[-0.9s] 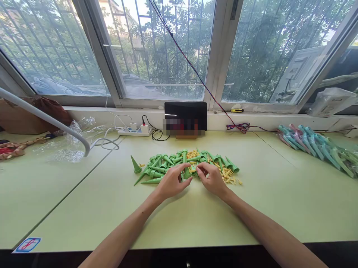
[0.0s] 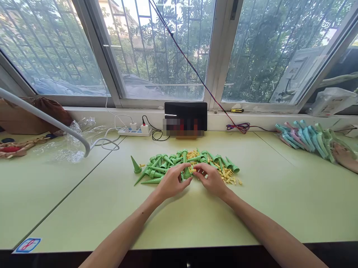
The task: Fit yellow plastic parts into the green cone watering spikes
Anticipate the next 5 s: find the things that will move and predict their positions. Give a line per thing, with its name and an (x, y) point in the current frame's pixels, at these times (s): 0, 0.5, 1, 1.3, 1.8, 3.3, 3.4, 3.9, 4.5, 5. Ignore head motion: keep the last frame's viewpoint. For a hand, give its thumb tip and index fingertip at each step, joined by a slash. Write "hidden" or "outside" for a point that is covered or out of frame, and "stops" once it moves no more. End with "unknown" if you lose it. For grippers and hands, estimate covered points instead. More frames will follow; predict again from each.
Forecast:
right hand: (194, 172)/(193, 170) (194, 173)/(192, 171) (194, 172)/(192, 171) (195, 172)/(193, 171) (194, 173)/(193, 173) (194, 171)/(195, 180) (194, 171)/(193, 176) (194, 173)/(193, 176) (194, 170)/(200, 181) (192, 175)/(194, 175)

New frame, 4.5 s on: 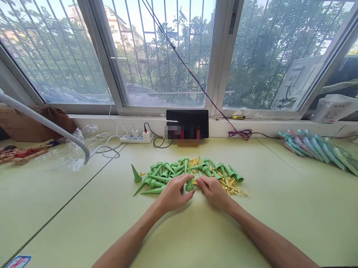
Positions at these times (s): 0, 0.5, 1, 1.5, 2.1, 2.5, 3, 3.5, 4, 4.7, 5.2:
right hand: (197, 179)/(203, 191) (195, 184)/(197, 184) (196, 181)/(197, 187) (196, 182)/(197, 188) (195, 183)/(195, 183) (197, 182)/(200, 192) (198, 182)/(202, 194) (197, 184)/(199, 189) (197, 185)/(197, 186) (196, 185)/(196, 186) (197, 185)/(198, 189)

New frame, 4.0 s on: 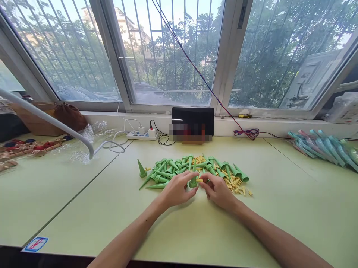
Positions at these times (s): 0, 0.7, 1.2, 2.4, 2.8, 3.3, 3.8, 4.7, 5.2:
right hand: (200, 182)/(201, 183) (200, 182)/(199, 183) (200, 182)/(201, 186) (201, 181)/(207, 189) (199, 181)/(198, 182) (199, 182)/(200, 184) (201, 180)/(203, 187) (200, 179)/(206, 189) (201, 180)/(207, 189)

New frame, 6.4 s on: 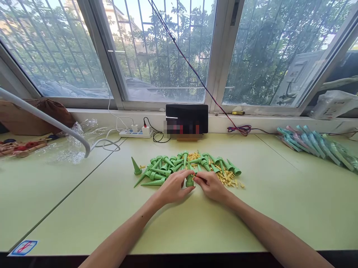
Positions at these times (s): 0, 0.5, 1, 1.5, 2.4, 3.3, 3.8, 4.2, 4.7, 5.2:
green cone watering spike: (190, 179) (189, 179) (189, 179) (189, 179) (190, 179) (190, 177) (185, 171) (182, 168) (162, 156) (124, 148)
small yellow plastic valve: (194, 176) (194, 176) (194, 176) (194, 176) (193, 175) (194, 176) (191, 174) (180, 164) (168, 153) (133, 152)
left hand: (193, 187)/(195, 176) (193, 187)/(195, 176) (193, 187)/(195, 175) (193, 186)/(196, 176) (195, 186)/(197, 174) (192, 176)/(189, 178) (189, 174)/(188, 173) (186, 172)/(181, 176) (166, 157)/(165, 151) (130, 150)/(127, 141)

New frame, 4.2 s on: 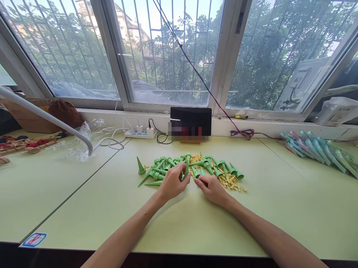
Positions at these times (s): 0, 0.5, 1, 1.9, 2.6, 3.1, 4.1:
green cone watering spike: (185, 169) (166, 156) (130, 148) hidden hidden hidden (137, 178)
small yellow plastic valve: (184, 165) (172, 154) (139, 152) (126, 181) hidden hidden (131, 178)
left hand: (189, 173)/(184, 177) (170, 157)/(169, 152) (136, 150)/(133, 141) (147, 157)/(146, 155) (144, 171)/(143, 165) (146, 165)/(146, 165) (194, 177)/(195, 182)
right hand: (196, 180)/(203, 189) (196, 180)/(204, 190) (196, 180)/(203, 190) (196, 180)/(203, 191) (196, 181)/(204, 190) (196, 181)/(204, 190) (197, 177)/(194, 170)

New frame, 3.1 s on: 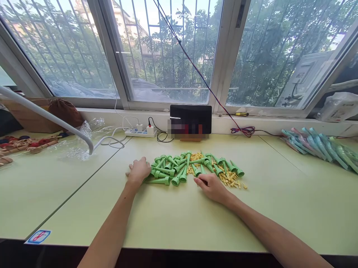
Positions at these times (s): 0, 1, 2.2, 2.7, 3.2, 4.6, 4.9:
green cone watering spike: (196, 170) (197, 171) (192, 173) (187, 172) (186, 171) (187, 174) (187, 175)
left hand: (146, 163)/(147, 163) (194, 175)/(195, 180) (187, 174)/(194, 166) (185, 166)/(193, 165) (185, 163)/(190, 162) (188, 166)/(191, 166) (189, 167)/(191, 168)
right hand: (196, 179)/(204, 188) (197, 175)/(195, 168) (196, 178)/(196, 175) (197, 176)/(195, 175) (199, 176)/(196, 173) (197, 181)/(193, 178) (198, 181)/(193, 179)

